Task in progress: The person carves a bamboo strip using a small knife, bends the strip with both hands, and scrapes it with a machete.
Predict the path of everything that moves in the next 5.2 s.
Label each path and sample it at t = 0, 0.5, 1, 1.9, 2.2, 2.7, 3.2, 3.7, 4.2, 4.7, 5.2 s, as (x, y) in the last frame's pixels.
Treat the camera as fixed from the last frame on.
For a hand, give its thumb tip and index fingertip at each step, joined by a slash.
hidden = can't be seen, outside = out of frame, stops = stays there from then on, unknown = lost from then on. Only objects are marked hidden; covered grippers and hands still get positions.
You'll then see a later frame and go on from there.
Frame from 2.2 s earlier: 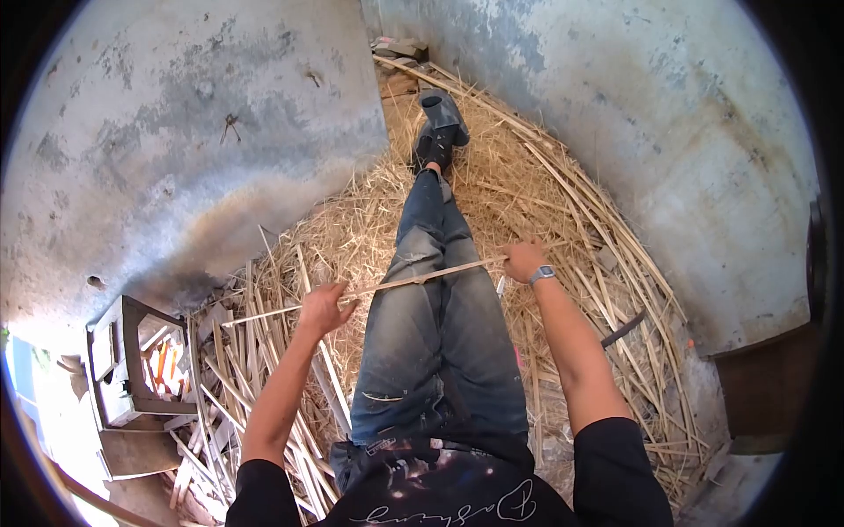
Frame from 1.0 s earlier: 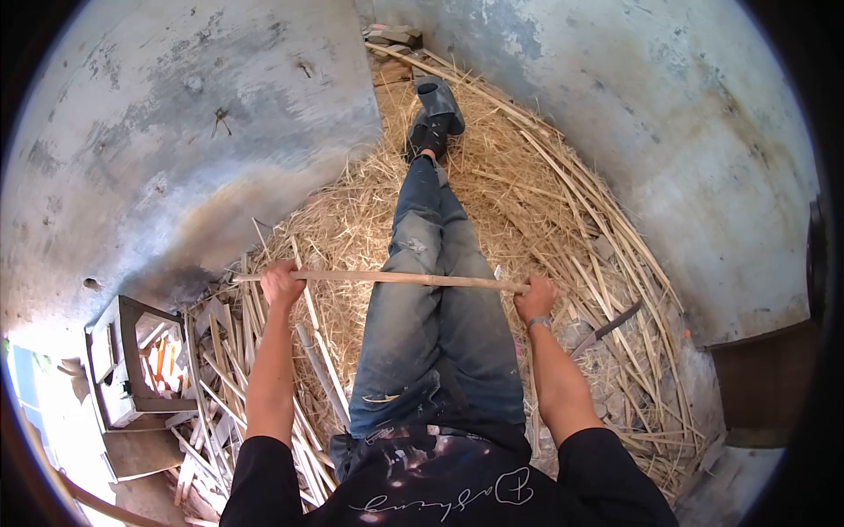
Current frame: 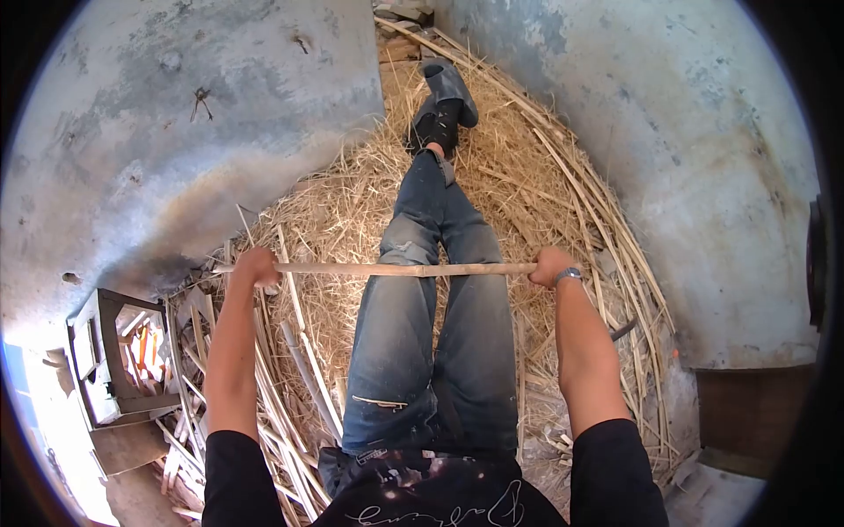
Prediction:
long bamboo strip: (393, 270) (381, 182) (388, 187) (395, 229) (399, 237) (396, 239) (413, 236) (407, 224) (338, 194) (251, 207) (234, 212)
dark machete with wooden handle: (616, 335) (616, 335) (616, 335) (616, 335) (616, 335) (616, 335) (616, 335) (616, 335) (616, 335) (606, 345) (604, 349)
left hand: (275, 277)/(273, 271) (253, 205)/(244, 192) (268, 223)/(266, 215) (306, 239)/(297, 237) (306, 256)/(296, 249) (300, 258)/(293, 251) (294, 241)/(263, 209) (301, 193)/(272, 194) (104, 204)/(135, 206) unknown
right hand: (535, 273)/(536, 266) (556, 219)/(564, 218) (544, 191)/(552, 186) (525, 254)/(534, 255) (530, 258)/(540, 258) (531, 261)/(539, 263) (544, 269)/(548, 265) (541, 273)/(546, 271) (545, 341)/(571, 339) (567, 362)/(573, 370) (569, 344)/(570, 347)

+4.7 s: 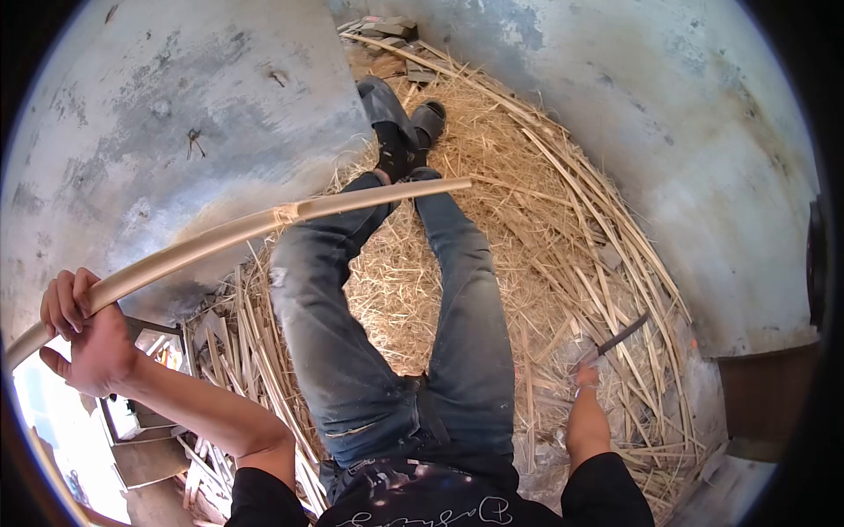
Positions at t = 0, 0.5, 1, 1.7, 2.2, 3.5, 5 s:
long bamboo strip: (224, 236) (198, 242) (203, 133) (227, 86) (228, 103) (261, 72) (293, 127)
dark machete with wooden handle: (612, 343) (606, 347) (508, 310) (463, 52) (268, 117) (498, 58) (257, 108)
left hand: (43, 350)/(58, 335) (90, 266)/(130, 261) (193, 143)/(232, 154) (223, 102)/(253, 121) (225, 118)/(259, 131) (252, 83)/(287, 116) (323, 139)/(315, 135)
right hand: (578, 363)/(585, 371) (576, 345)/(577, 348) (546, 328)/(551, 315) (504, 236)/(413, 248) (441, 203)/(414, 256) (516, 237)/(448, 237) (485, 268)/(446, 291)

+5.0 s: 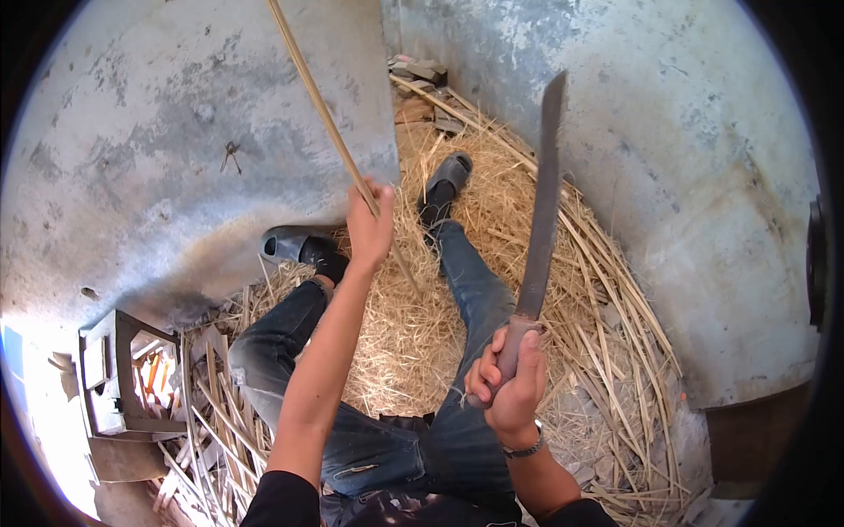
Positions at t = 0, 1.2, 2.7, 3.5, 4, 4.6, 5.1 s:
long bamboo strip: (352, 169) (228, 226) (323, 156) (319, 139) (297, 148) (266, 154) (273, 165)
dark machete with wooden handle: (541, 244) (465, 302) (414, 316) (418, 325) (438, 213) (414, 270) (419, 263)
left hand: (382, 188)/(370, 180) (290, 268)/(281, 251) (356, 215)/(350, 195) (304, 114)/(328, 142) (278, 141)/(305, 163) (250, 149)/(277, 166) (284, 154)/(289, 173)
right hand: (537, 331)/(500, 347) (457, 356)/(458, 368) (413, 337)/(407, 351) (413, 349)/(421, 355) (422, 277)/(429, 270) (405, 314)/(407, 331) (408, 311)/(405, 329)

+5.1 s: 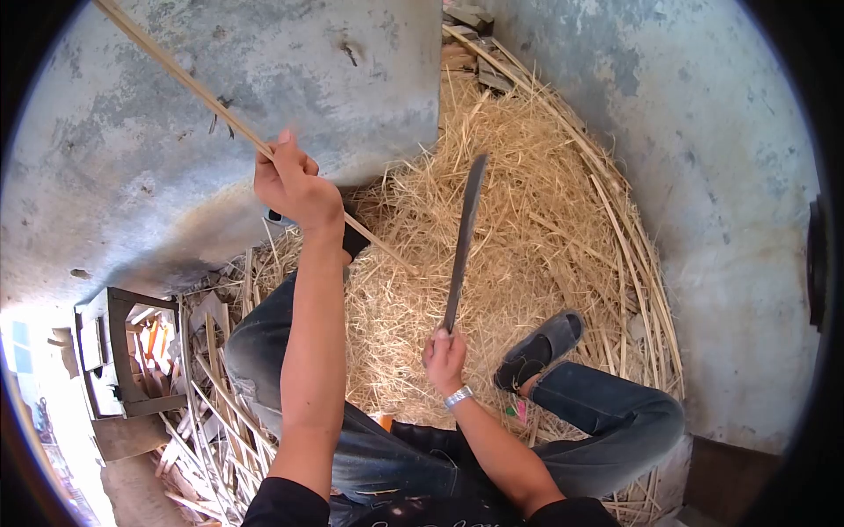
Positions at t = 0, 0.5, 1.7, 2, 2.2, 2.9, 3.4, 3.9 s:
long bamboo strip: (264, 149) (286, 156) (257, 166) (248, 166) (256, 163) (294, 158) (292, 161) (310, 164)
dark machete with wooden handle: (459, 267) (439, 293) (427, 341) (429, 329) (437, 311) (428, 329) (474, 263) (430, 314)
left hand: (282, 130)/(290, 160) (299, 145)/(311, 168) (267, 167)/(290, 193) (254, 169)/(280, 196) (256, 162)/(295, 187) (273, 157)/(315, 176) (270, 161)/(308, 183) (287, 162)/(323, 187)
right hand: (441, 327)/(433, 346) (441, 330)/(440, 353) (423, 362)/(431, 370) (434, 347)/(433, 370) (439, 332)/(439, 357) (426, 348)/(430, 365) (437, 322)/(427, 325) (439, 330)/(428, 358)

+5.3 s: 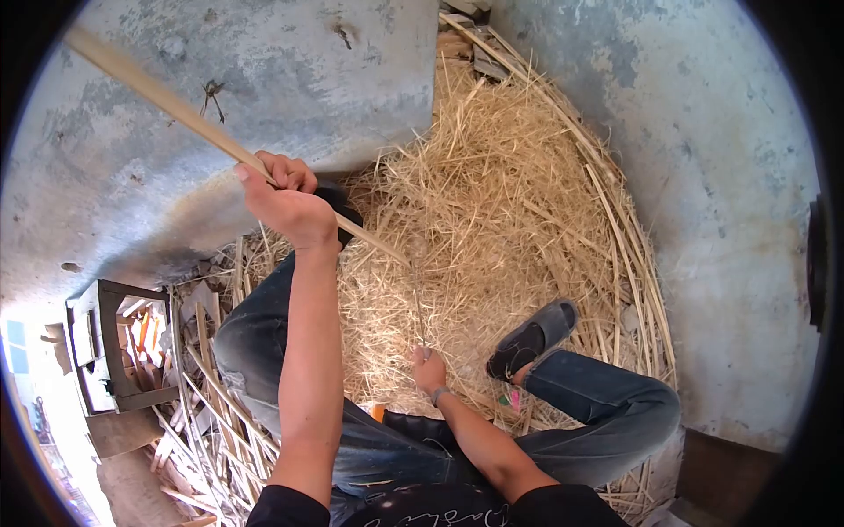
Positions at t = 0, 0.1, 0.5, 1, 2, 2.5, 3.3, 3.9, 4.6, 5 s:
long bamboo strip: (251, 162) (249, 170) (238, 181) (258, 181) (307, 163) (316, 160) (295, 150) (302, 145) (315, 180) (332, 182)
dark machete with wooden handle: (421, 316) (419, 316) (449, 227) (434, 315) (444, 273) (423, 324) (424, 320) (424, 317) (429, 312) (523, 196)
left hand: (230, 164)/(274, 183) (226, 170)/(269, 188) (215, 185)/(258, 196) (233, 182)/(279, 198) (275, 159)/(321, 187) (282, 154)/(326, 185) (268, 147)/(308, 179) (270, 138)/(315, 179) unknown
right hand: (413, 343)/(421, 349) (415, 341)/(416, 357) (431, 296)/(431, 315) (436, 341)/(433, 359) (442, 311)/(436, 339) (423, 341)/(421, 365) (426, 334)/(420, 358) (423, 333)/(420, 355) (417, 339)/(421, 352) (511, 281)/(480, 301)

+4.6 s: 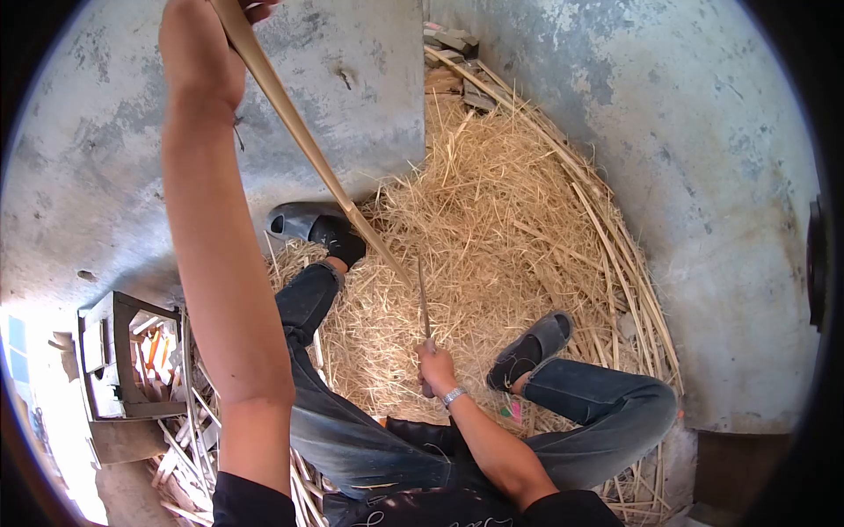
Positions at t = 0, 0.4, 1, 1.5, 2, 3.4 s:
long bamboo strip: (327, 175) (338, 174) (348, 177) (358, 181) (395, 169) (346, 146)
dark machete with wooden handle: (426, 321) (481, 193) (483, 219) (442, 349) (537, 258) (640, 296)
right hand: (416, 347)/(420, 359) (475, 258)/(456, 283) (475, 303)/(449, 317) (445, 375)/(442, 398) (496, 376)/(461, 371) (635, 317)/(655, 295)

